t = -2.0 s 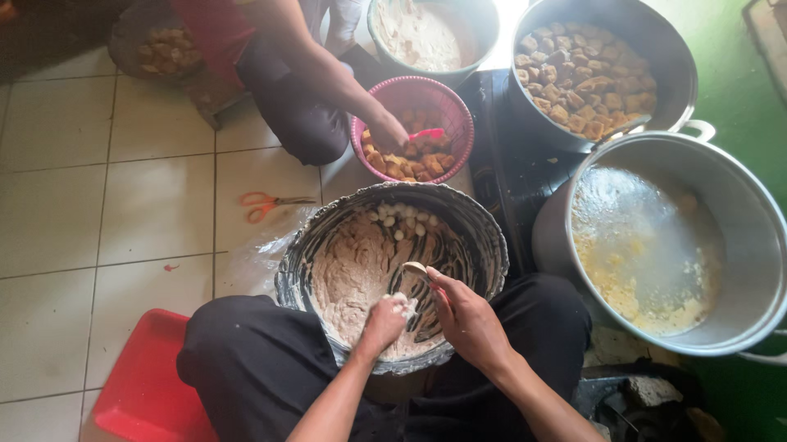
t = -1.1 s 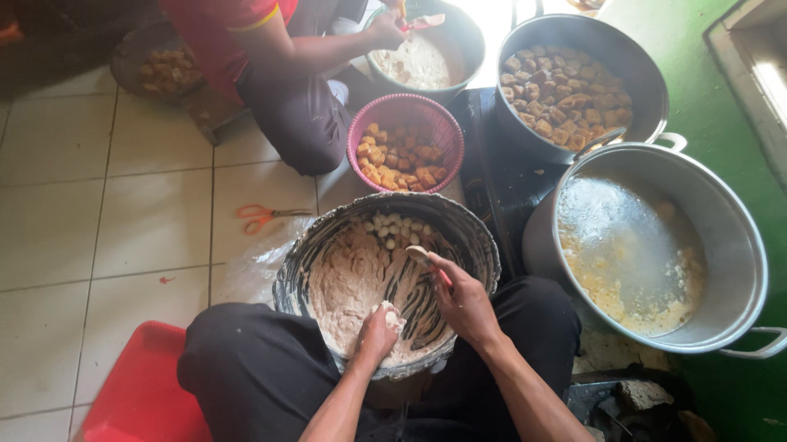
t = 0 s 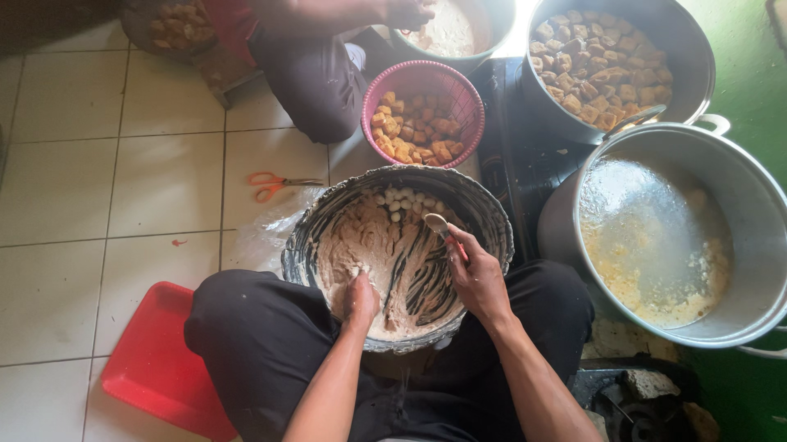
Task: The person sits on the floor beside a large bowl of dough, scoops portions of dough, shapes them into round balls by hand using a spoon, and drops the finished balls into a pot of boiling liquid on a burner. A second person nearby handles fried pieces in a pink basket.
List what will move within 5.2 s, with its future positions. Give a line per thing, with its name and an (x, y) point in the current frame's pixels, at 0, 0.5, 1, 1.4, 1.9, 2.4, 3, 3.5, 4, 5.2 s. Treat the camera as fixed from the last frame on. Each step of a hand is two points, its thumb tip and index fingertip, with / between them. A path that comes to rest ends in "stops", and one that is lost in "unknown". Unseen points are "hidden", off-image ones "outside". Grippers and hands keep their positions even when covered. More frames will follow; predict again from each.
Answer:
metal spoon with red handle: (445, 233) (444, 233) (443, 235) (443, 237) (444, 240) (429, 254) (432, 251) (424, 256) (426, 255) (692, 240)
pale dough ball: (358, 273) (363, 272) (364, 274) (371, 272) (402, 310) (405, 259) (398, 284) (407, 317) (407, 261) (686, 227)
left hand: (368, 277)/(371, 268) (374, 280)/(375, 270) (377, 279)/(377, 271) (379, 283)/(388, 275) (408, 315)/(412, 304) (431, 264)/(415, 251) (406, 279)/(411, 287) (421, 324)/(422, 307) (428, 271)/(418, 259) (399, 280)/(393, 279)
right hand: (449, 246)/(450, 223) (447, 247)/(449, 223) (446, 248)/(447, 226) (446, 250)/(445, 227) (447, 256)/(446, 231) (438, 279)/(437, 245) (438, 272)/(438, 245) (433, 278)/(431, 247) (437, 285)/(437, 251) (689, 233)/(682, 230)

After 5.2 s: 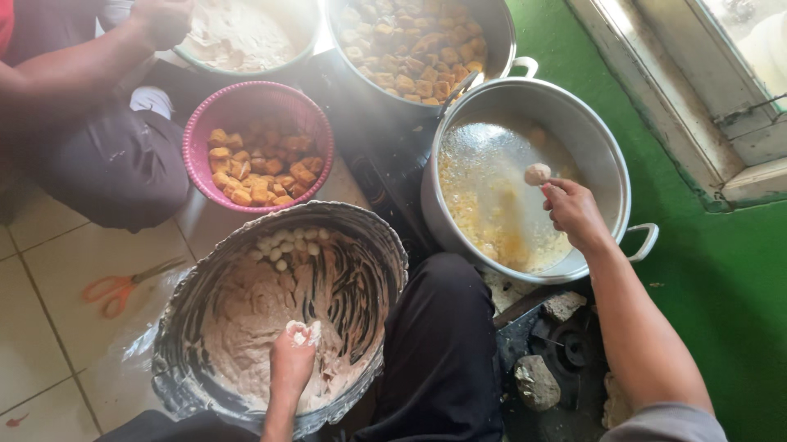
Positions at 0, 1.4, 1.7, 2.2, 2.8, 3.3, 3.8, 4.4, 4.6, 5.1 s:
metal spoon with red handle: (546, 184) (425, 244) (324, 309) (316, 317) (326, 331) (474, 174) (475, 142) (435, 219) (378, 243) (316, 303)
pale dough ball: hidden (333, 360) (336, 360) (308, 325) (315, 320) (463, 164) hidden hidden hidden hidden
left hand: (312, 330)/(306, 331) (345, 361)/(345, 357) (350, 366)/(348, 354) (330, 327)/(321, 315) (333, 320)/(327, 312) (311, 325)/(305, 326) (306, 290)/(300, 285) (280, 252)/(280, 249) (300, 282)/(306, 282) (350, 378)/(347, 369)
right hand: (541, 181)/(536, 177) (440, 270)/(427, 234) (344, 327)/(324, 294) (342, 344)/(325, 310) (338, 344)/(328, 314) (475, 178)/(467, 168) (480, 167)/(477, 141) (448, 242)/(443, 209) (390, 269)/(381, 237) (337, 323)/(319, 287)

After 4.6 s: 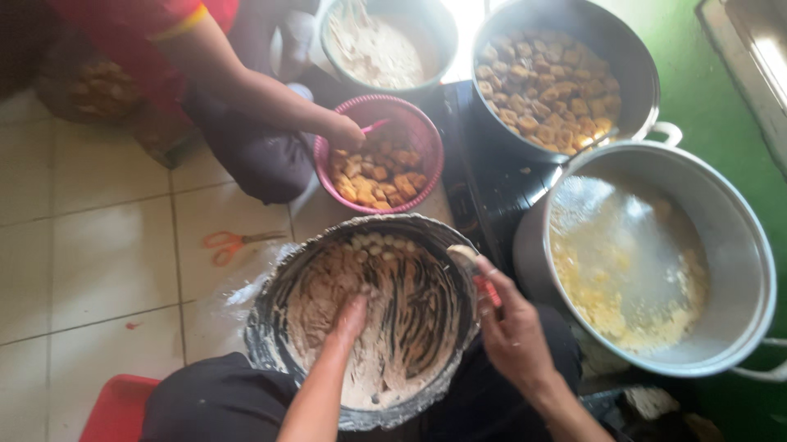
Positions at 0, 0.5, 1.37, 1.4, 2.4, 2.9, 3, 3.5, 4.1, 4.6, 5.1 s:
metal spoon with red handle: (476, 270) (404, 309) (397, 315) (397, 316) (582, 215) (596, 210) (591, 223) (420, 296) (411, 319) (402, 320) (410, 335)
pale dough ball: hidden (393, 379) (383, 317) (383, 317) (573, 214) hidden hidden hidden hidden hidden hidden
pale dough ball: hidden hidden hidden hidden hidden hidden hidden (392, 374) (387, 318) (394, 320) (400, 325)
left hand: (380, 285)/(384, 286) (401, 391)/(399, 382) (403, 323)/(392, 313) (403, 323)/(392, 314) (389, 314)/(379, 317) (389, 257)/(390, 244) (390, 252)/(388, 241) (397, 378)/(401, 376) (403, 324)/(396, 313) (409, 328)/(399, 316) (413, 327)/(408, 318)
right hand: (481, 299)/(480, 265) (418, 333)/(410, 294) (412, 346)/(410, 311) (411, 347)/(409, 312) (583, 222)/(587, 208) (597, 225)/(604, 201) (590, 235)/(598, 211) (425, 316)/(422, 284) (428, 351)/(423, 316) (416, 349)/(414, 318) (417, 350)/(414, 325)

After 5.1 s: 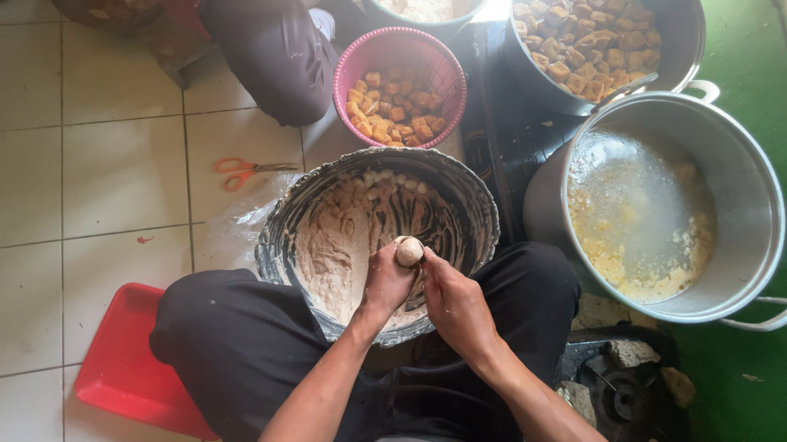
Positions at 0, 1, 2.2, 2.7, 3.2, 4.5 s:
metal spoon with red handle: (419, 258) hidden (404, 240) stops
pale dough ball: hidden hidden (377, 320) (392, 249) (396, 248) (381, 274)
left hand: (420, 258)/(416, 249) (394, 248)/(387, 243) (383, 319)/(379, 311) (412, 256)/(403, 241) (414, 254)/(403, 242) (390, 275)/(390, 260)
right hand: (425, 272)/(424, 249) (615, 176)/(623, 149) (416, 266)/(409, 229) (427, 274)/(425, 238) (422, 273)/(424, 241) (414, 261)/(414, 233)

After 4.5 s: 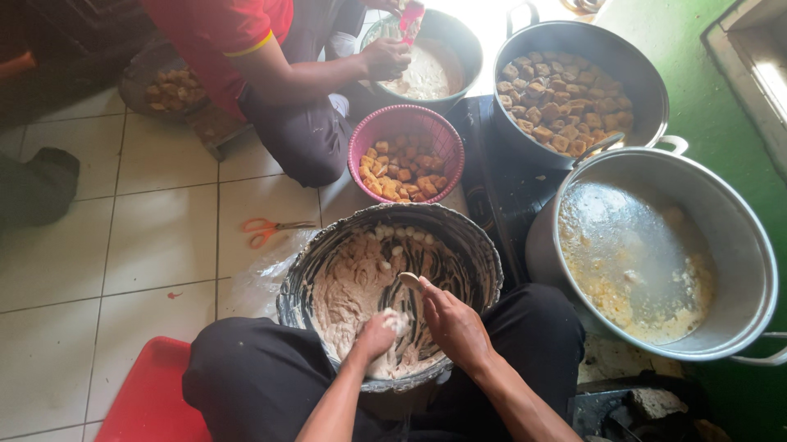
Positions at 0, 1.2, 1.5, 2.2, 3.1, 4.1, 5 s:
metal spoon with red handle: (416, 285) (408, 283) (408, 284) (411, 286) (405, 285) (431, 292) (476, 245)
pale dough ball: (393, 320) (384, 296) (385, 299) (381, 299) (388, 295) (420, 282) hidden
left hand: (402, 321)/(402, 307) (403, 300)/(393, 291) (402, 300)/(397, 293) (383, 289)/(393, 284) (405, 300)/(397, 292) (405, 304)/(404, 303) (388, 306)/(385, 302)
right hand: (423, 302)/(422, 276) (418, 303)/(417, 276) (419, 303)/(417, 277) (418, 304)/(421, 277) (415, 308)/(415, 279) (444, 298)/(433, 295) (620, 214)/(627, 186)

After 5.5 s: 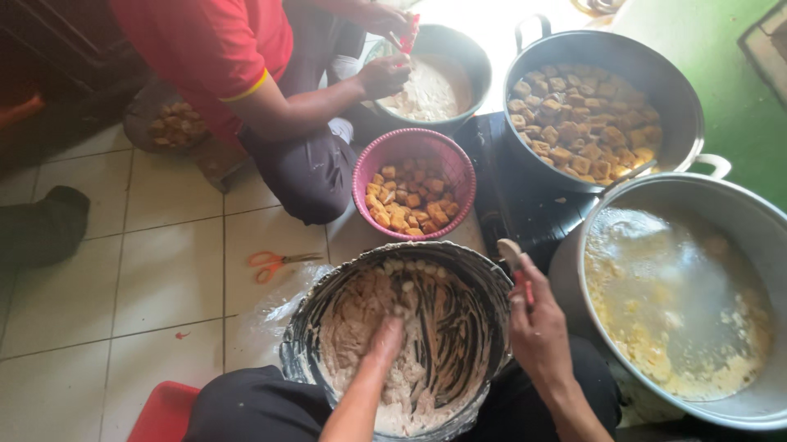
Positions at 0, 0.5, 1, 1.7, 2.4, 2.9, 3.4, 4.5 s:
metal spoon with red handle: (518, 266) (450, 298) (436, 339) (425, 342) (628, 263) (610, 272) (593, 281) (433, 345)
pale dough ball: hidden (418, 405) (416, 350) (416, 342) (619, 248) hidden hidden hidden
left hand: (402, 315)/(409, 315) (426, 413)/(425, 410) (427, 337)/(429, 338) (431, 350)/(422, 340) (407, 350)/(397, 355) (414, 333)/(402, 334) (417, 310)/(420, 312) (439, 358)/(430, 341)
right hand: (518, 288)/(527, 253) (464, 326)/(458, 291) (452, 366)/(445, 334) (438, 375)/(437, 341) (635, 269)/(623, 256) (656, 264)/(663, 227) (593, 306)/(596, 268) (449, 382)/(444, 343)

